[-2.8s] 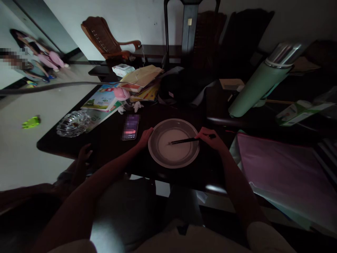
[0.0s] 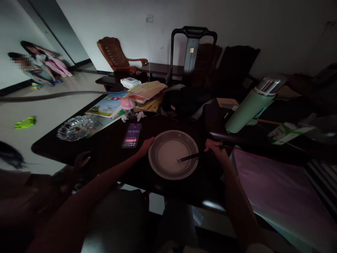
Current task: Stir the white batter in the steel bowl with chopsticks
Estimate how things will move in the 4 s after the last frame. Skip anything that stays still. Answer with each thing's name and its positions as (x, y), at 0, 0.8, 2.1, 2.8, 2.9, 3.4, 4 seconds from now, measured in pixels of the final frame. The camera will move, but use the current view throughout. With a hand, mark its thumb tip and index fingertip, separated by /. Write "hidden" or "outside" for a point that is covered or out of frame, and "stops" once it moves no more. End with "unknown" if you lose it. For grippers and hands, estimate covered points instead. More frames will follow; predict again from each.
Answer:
pair of black chopsticks: (200, 154) (202, 149) (204, 150) (196, 146) (204, 147) (202, 151) (191, 153)
right hand: (205, 142)/(203, 152) (206, 141)/(205, 150) (207, 141)/(206, 150) (202, 142)/(200, 148) (207, 140)/(205, 148) (205, 141)/(204, 150) (198, 147)/(197, 152)

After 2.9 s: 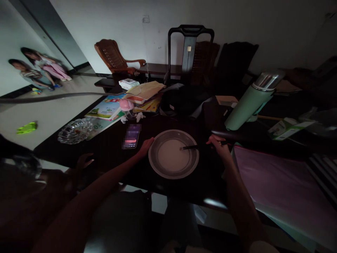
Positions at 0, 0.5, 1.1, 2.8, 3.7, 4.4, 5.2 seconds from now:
pair of black chopsticks: (203, 145) (201, 150) (190, 152) (192, 153) (193, 152) (200, 145) (189, 152)
right hand: (206, 138)/(204, 146) (204, 139)/(203, 149) (197, 145)/(197, 151) (197, 145)/(197, 151) (198, 145)/(198, 151) (204, 139)/(203, 147) (196, 146)/(197, 150)

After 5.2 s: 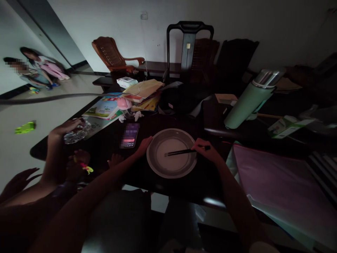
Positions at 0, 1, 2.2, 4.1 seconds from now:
pair of black chopsticks: (188, 151) (189, 148) (204, 149) (192, 151)
right hand: (194, 145)/(196, 150) (195, 145)/(195, 149) (208, 137)/(207, 147) (198, 143)/(198, 149)

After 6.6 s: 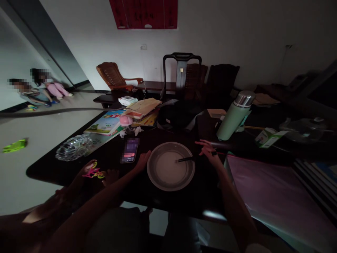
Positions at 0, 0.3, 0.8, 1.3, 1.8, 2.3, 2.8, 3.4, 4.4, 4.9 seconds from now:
pair of black chopsticks: (197, 157) (184, 164) (185, 162) (186, 159) (188, 158) (189, 157) (194, 156) (197, 162) (191, 163) (186, 162)
right hand: (200, 149)/(199, 157) (190, 158)/(189, 162) (192, 156)/(191, 160) (193, 155)/(192, 158) (194, 154)/(192, 158) (195, 153)/(193, 157) (198, 151)/(197, 157) (201, 151)/(200, 160) (196, 154)/(195, 160) (194, 155)/(192, 160)

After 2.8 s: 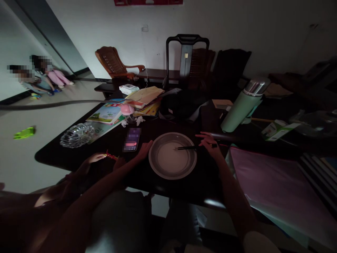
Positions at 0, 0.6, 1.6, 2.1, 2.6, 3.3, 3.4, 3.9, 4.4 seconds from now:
pair of black chopsticks: (196, 147) (199, 153) (192, 154) (187, 152) (191, 149) (191, 155) (188, 151) (195, 149) (198, 151)
left hand: (153, 141)/(151, 151) (154, 141)/(152, 151) (153, 145)/(156, 147) (155, 143)/(155, 145) unknown
right hand: (201, 142)/(199, 148) (204, 142)/(202, 151) (199, 145)/(197, 151) (196, 146)/(194, 151) (197, 145)/(195, 149) (197, 146)/(196, 152) (195, 147)/(194, 151) (199, 143)/(197, 149) (201, 141)/(200, 150)

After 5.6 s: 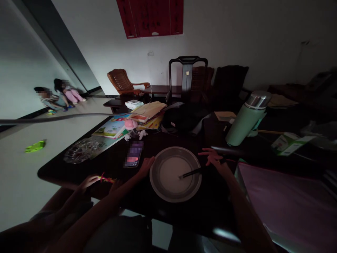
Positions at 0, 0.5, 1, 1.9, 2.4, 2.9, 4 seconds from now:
pair of black chopsticks: (202, 169) (195, 173) (192, 169) (193, 169) (199, 163) (206, 164) (199, 165)
right hand: (206, 157)/(205, 167) (201, 163)/(200, 170) (199, 164)/(197, 168) (200, 162)/(199, 166) (204, 159)/(203, 165) (208, 156)/(207, 164) (204, 159)/(203, 165)

